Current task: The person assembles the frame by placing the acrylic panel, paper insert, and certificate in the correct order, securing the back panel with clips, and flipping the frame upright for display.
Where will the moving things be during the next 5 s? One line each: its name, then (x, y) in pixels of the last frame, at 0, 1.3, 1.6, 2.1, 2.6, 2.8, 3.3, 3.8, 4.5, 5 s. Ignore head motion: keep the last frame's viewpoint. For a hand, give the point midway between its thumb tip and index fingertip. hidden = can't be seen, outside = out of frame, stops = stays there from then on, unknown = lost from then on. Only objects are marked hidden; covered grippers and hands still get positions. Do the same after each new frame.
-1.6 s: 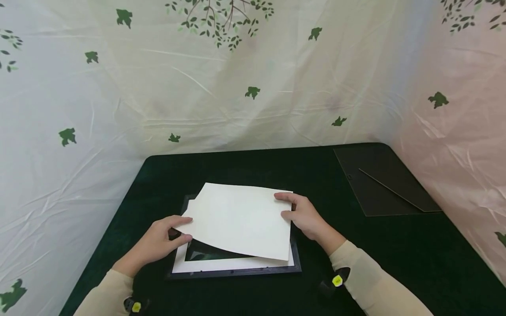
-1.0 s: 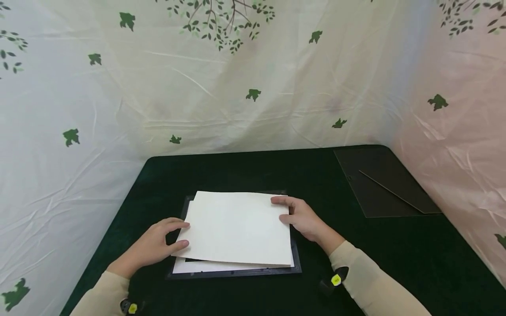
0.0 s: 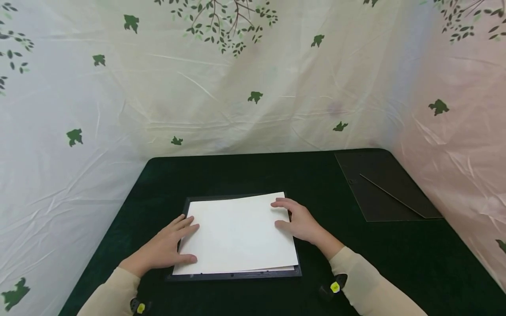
white certificate sheet: (237, 233) (239, 231) (251, 215) (261, 204) (261, 204) (257, 206) stops
black picture frame: (236, 235) (239, 232) (250, 216) (261, 206) stops
black back panel with stand: (383, 183) (383, 183) (383, 183) (383, 183) (383, 183) (383, 183) (383, 183) (383, 183) (379, 183) (369, 187)
left hand: (200, 242) (206, 237) (218, 221) (233, 211) (234, 214) (234, 214) (234, 214) (258, 215) (313, 214) (327, 212)
right hand: (273, 213) (281, 220) (290, 205) (294, 197) unknown

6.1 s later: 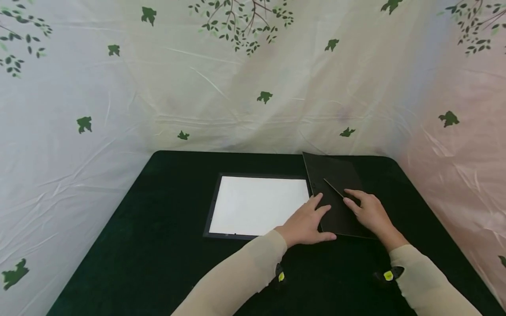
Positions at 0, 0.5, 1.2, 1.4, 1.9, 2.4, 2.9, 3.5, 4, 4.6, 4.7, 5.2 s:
black back panel with stand: (342, 192) (337, 193) (329, 193) (325, 189) (315, 186) (308, 182) (301, 172) (297, 167) (301, 168) (310, 162) (305, 163) (305, 161)
left hand: (334, 220) (328, 218) (316, 219) (311, 219) (301, 218) (293, 210) (281, 206) (272, 200) (266, 188) (289, 195) (292, 198) (281, 189)
right hand: (345, 194) (340, 195) (336, 199) (334, 196) (324, 193) (321, 189) (325, 174) (316, 176) (318, 175) (316, 175) (313, 176) (312, 177)

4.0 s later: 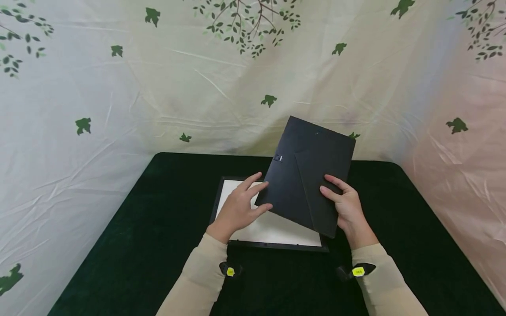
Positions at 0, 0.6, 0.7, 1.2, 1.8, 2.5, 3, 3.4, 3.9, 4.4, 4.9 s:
black back panel with stand: (308, 174) (316, 168) (312, 169) (311, 167) (305, 169) (274, 173) (277, 184) (279, 183) (274, 191) (270, 195) (269, 203)
left hand: (270, 193) (295, 201) (297, 204) (286, 195) (278, 188) (234, 174) (239, 180) (240, 179) (244, 187) (239, 189) (238, 198)
right hand: (323, 180) (321, 180) (318, 182) (317, 182) (314, 182) (328, 175) (318, 186) (315, 188) (310, 191) (302, 197) (301, 205)

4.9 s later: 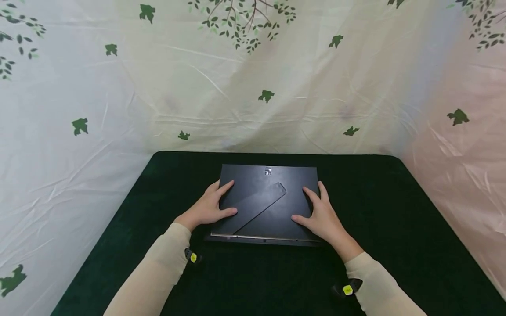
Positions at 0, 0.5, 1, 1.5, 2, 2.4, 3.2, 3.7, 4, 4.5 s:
left hand: (236, 194) (236, 196) (237, 197) (236, 201) (237, 207) (241, 214) stops
right hand: (299, 201) (298, 202) (298, 202) (300, 203) (299, 206) (302, 210) (307, 208) (312, 217) (302, 225) (298, 225)

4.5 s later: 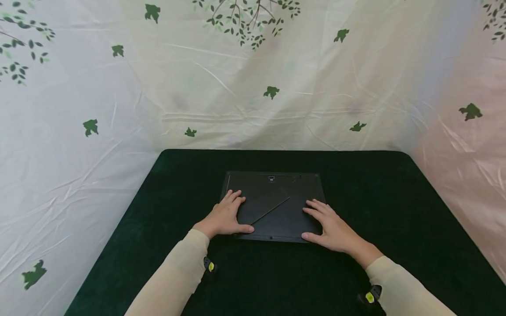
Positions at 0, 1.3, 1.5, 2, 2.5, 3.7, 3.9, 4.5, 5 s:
right hand: (303, 222) (303, 220) (303, 220) (302, 219) (300, 216) (306, 189) (305, 182) (300, 179) (299, 182)

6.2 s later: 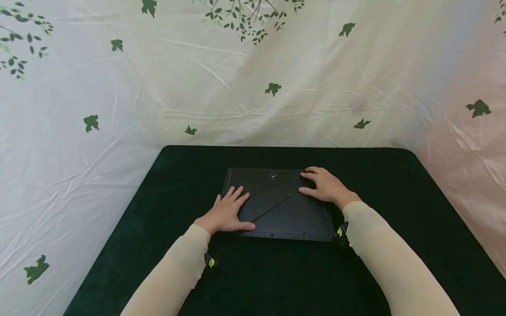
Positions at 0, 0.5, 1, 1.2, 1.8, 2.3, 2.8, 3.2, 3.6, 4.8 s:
right hand: (301, 182) (309, 197) (305, 211) (305, 211) unknown

